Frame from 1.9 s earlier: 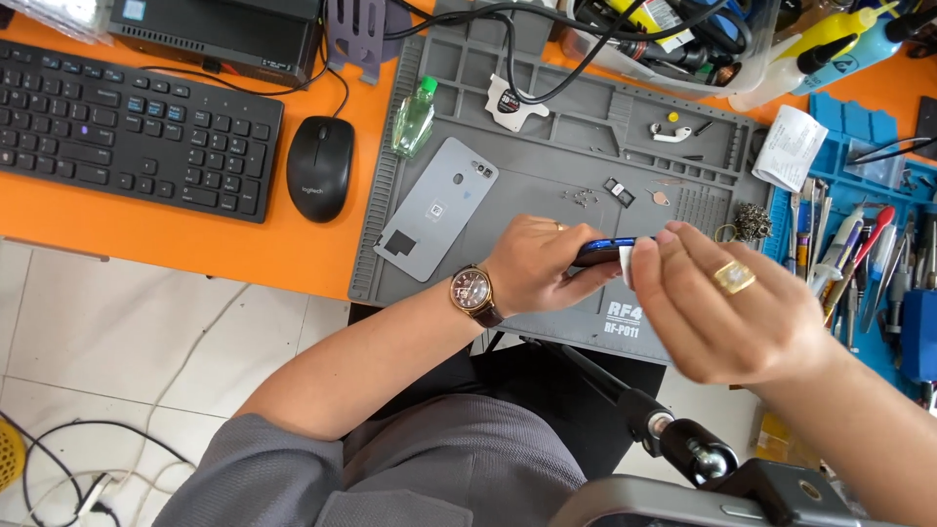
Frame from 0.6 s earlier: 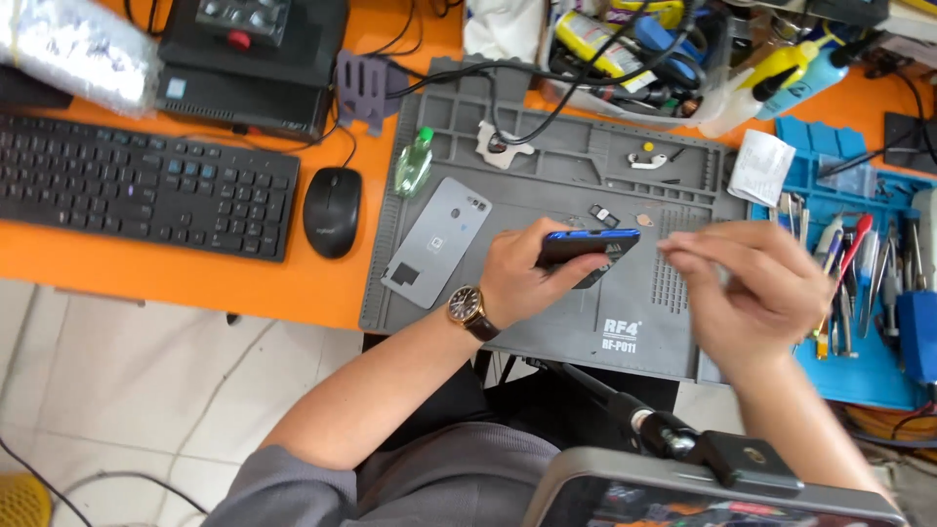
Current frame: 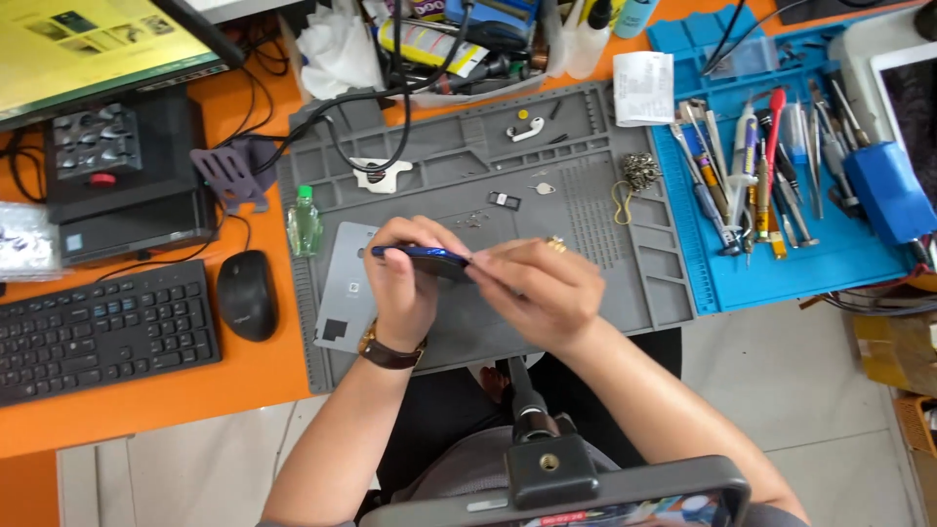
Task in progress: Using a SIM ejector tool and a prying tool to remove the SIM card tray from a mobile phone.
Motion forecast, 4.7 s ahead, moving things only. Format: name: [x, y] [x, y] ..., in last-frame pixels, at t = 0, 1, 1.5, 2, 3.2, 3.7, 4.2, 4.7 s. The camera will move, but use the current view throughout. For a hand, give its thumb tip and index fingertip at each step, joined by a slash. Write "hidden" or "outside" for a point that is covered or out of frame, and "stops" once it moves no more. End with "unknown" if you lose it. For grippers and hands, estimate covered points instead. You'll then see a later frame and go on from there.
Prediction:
blue smartphone: [425, 259] [438, 261] [458, 271] [470, 279] [478, 249] stops
thin metal prying tool: hidden hidden hidden hidden hidden [545, 221] [502, 250] [457, 279]
left hand: [382, 253]/[435, 253] [446, 248]/[451, 268] [478, 258]/[471, 277] [488, 268]/[486, 283] [499, 249]/[491, 237] [504, 258]/[493, 241] [500, 257]/[489, 237] [494, 255]/[491, 250]
right hand: [475, 261]/[475, 265] [482, 243]/[484, 254] [495, 246]/[498, 250] [510, 258]/[515, 257] [624, 218]/[606, 234] [553, 207]/[561, 215] [508, 245]/[507, 239] [461, 275]/[465, 280]

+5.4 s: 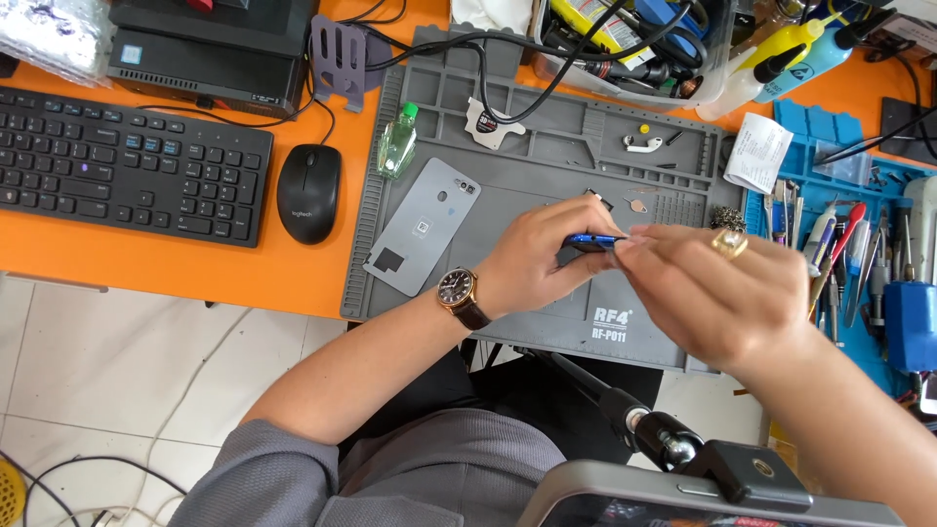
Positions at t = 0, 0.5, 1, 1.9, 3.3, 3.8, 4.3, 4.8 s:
thin metal prying tool: [615, 250] [600, 258] [604, 256] [609, 254] [710, 252] [685, 251] [662, 250] [657, 261]
left hand: [619, 255]/[615, 249] [604, 242]/[602, 245] [619, 259]/[608, 251] [616, 251]/[610, 247] [575, 268]/[593, 246] [576, 262]/[580, 242] [573, 266]/[583, 246] [572, 269]/[582, 252]
right hand: [621, 255]/[626, 254] [606, 266]/[601, 258] [609, 249]/[632, 254] [632, 238]/[618, 247] [712, 258]/[704, 248] [672, 255]/[669, 245] [673, 260]/[668, 253] [666, 255]/[655, 256]

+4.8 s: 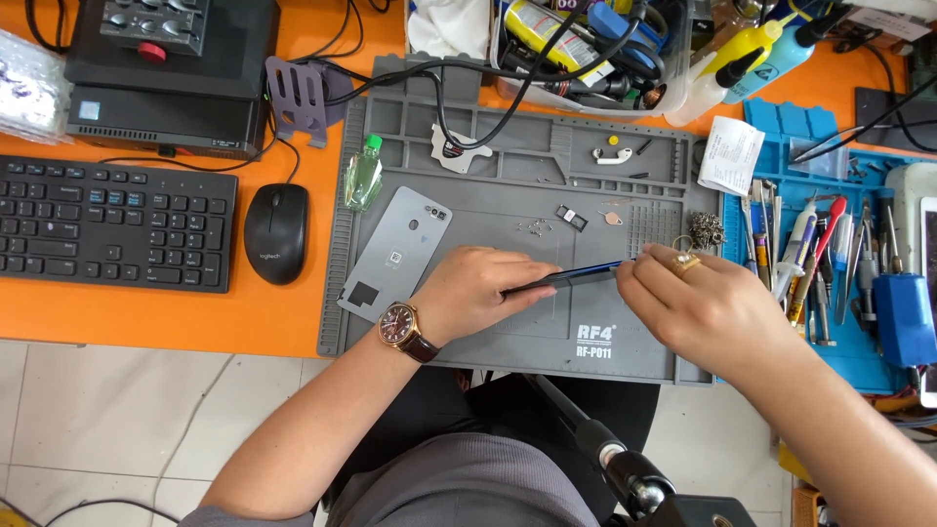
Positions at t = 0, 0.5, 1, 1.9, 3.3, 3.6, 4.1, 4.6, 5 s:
blue smartphone: [571, 277] [577, 276] [567, 276] [592, 252] [594, 256] [595, 257] [597, 251] [581, 251] [567, 250]
thin metal prying tool: [633, 278] [629, 290] [625, 302] [689, 273] [653, 277] [658, 280] [774, 258] [707, 268] [649, 300]
left hand: [549, 291]/[558, 273] [551, 289]/[558, 276] [551, 285]/[563, 272] [539, 267]/[545, 263] [561, 273]/[554, 269] [560, 273]/[554, 269] [541, 279]/[549, 261] [542, 264]/[540, 241] [521, 257]/[520, 229]
right hand: [642, 271]/[630, 274] [658, 262]/[648, 255] [642, 302]/[637, 302] [687, 272]/[694, 247] [647, 271]/[673, 249] [650, 268]/[672, 247] [762, 259]/[745, 270] [688, 266]/[689, 269] [641, 308]/[649, 296]

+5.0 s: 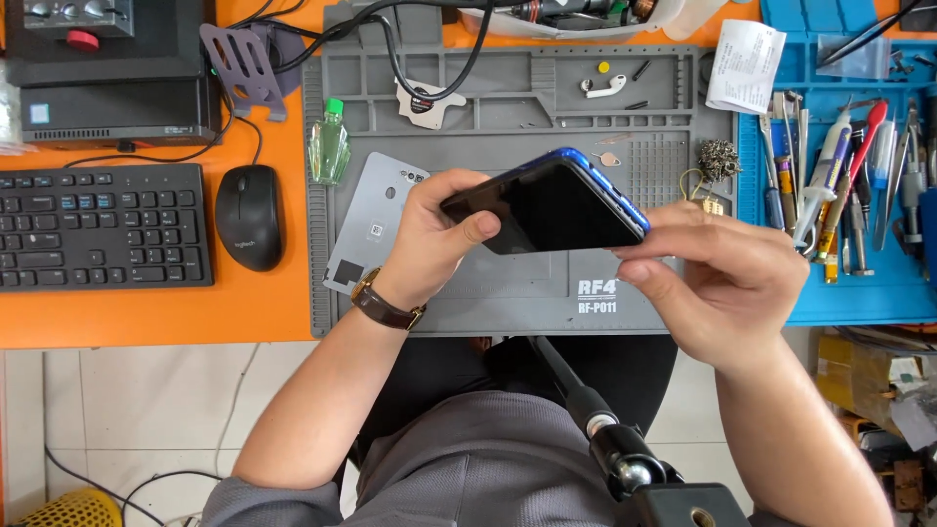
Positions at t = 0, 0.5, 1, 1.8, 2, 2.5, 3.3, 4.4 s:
blue smartphone: [546, 205] [549, 175] [545, 162] [587, 221] [585, 226] [577, 235] [574, 232] [561, 227]
thin metal prying tool: [632, 255] [614, 235] [736, 171] [671, 232] hidden hidden hidden [585, 241]
left hand: [495, 219]/[493, 187] [484, 178]/[518, 173] [515, 198]/[510, 169] [522, 233]/[537, 226] [530, 235]/[544, 226] [540, 240]/[554, 230] [540, 241]/[557, 225] [539, 236]/[555, 219]
right hand: [623, 265]/[633, 249] [604, 234]/[611, 235] [720, 162]/[736, 160] [677, 230]/[694, 230] [664, 229]/[669, 225] [665, 233]/[672, 235] [652, 227]/[657, 232] [583, 231]/[589, 233]

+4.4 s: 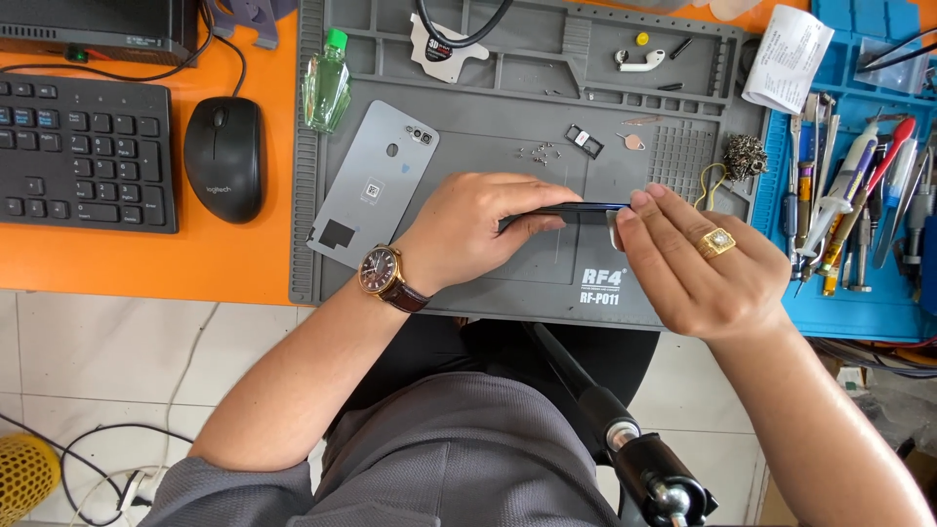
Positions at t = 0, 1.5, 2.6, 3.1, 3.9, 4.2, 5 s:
blue smartphone: [586, 211] [583, 218] [582, 214] [577, 214] [564, 210] [558, 214] [546, 216]
thin metal prying tool: [615, 230] hidden hidden hidden [576, 222] [571, 223] [561, 226]
right hand: [616, 219]/[621, 221] [617, 224]/[617, 229] [619, 215]/[624, 218] [610, 224]/[621, 223] [599, 221]/[594, 228] [596, 220]/[587, 227] [573, 218]/[576, 226]

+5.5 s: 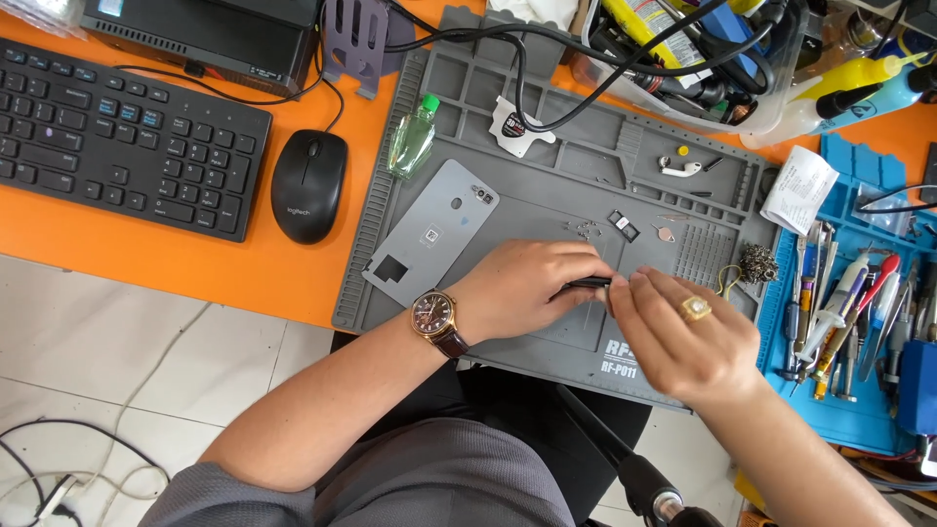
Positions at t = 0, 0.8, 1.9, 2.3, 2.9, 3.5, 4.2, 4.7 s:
blue smartphone: [590, 284] [627, 292] [611, 299] [581, 295] [564, 298] [607, 298] [613, 299] [646, 296]
left hand: [594, 293]/[604, 283] [596, 295]/[610, 281] [595, 306]/[616, 293] [593, 303]/[602, 299] [575, 304]/[591, 303] [596, 305]/[620, 293] [596, 304]/[617, 294] [616, 299]/[636, 290]
right hand: [618, 285]/[620, 295] [798, 278]/[769, 269] [644, 309]/[657, 306] [641, 300]/[646, 312] [662, 308]/[637, 319] [705, 319]/[668, 311] [707, 338]/[657, 293] [717, 310]/[704, 289]

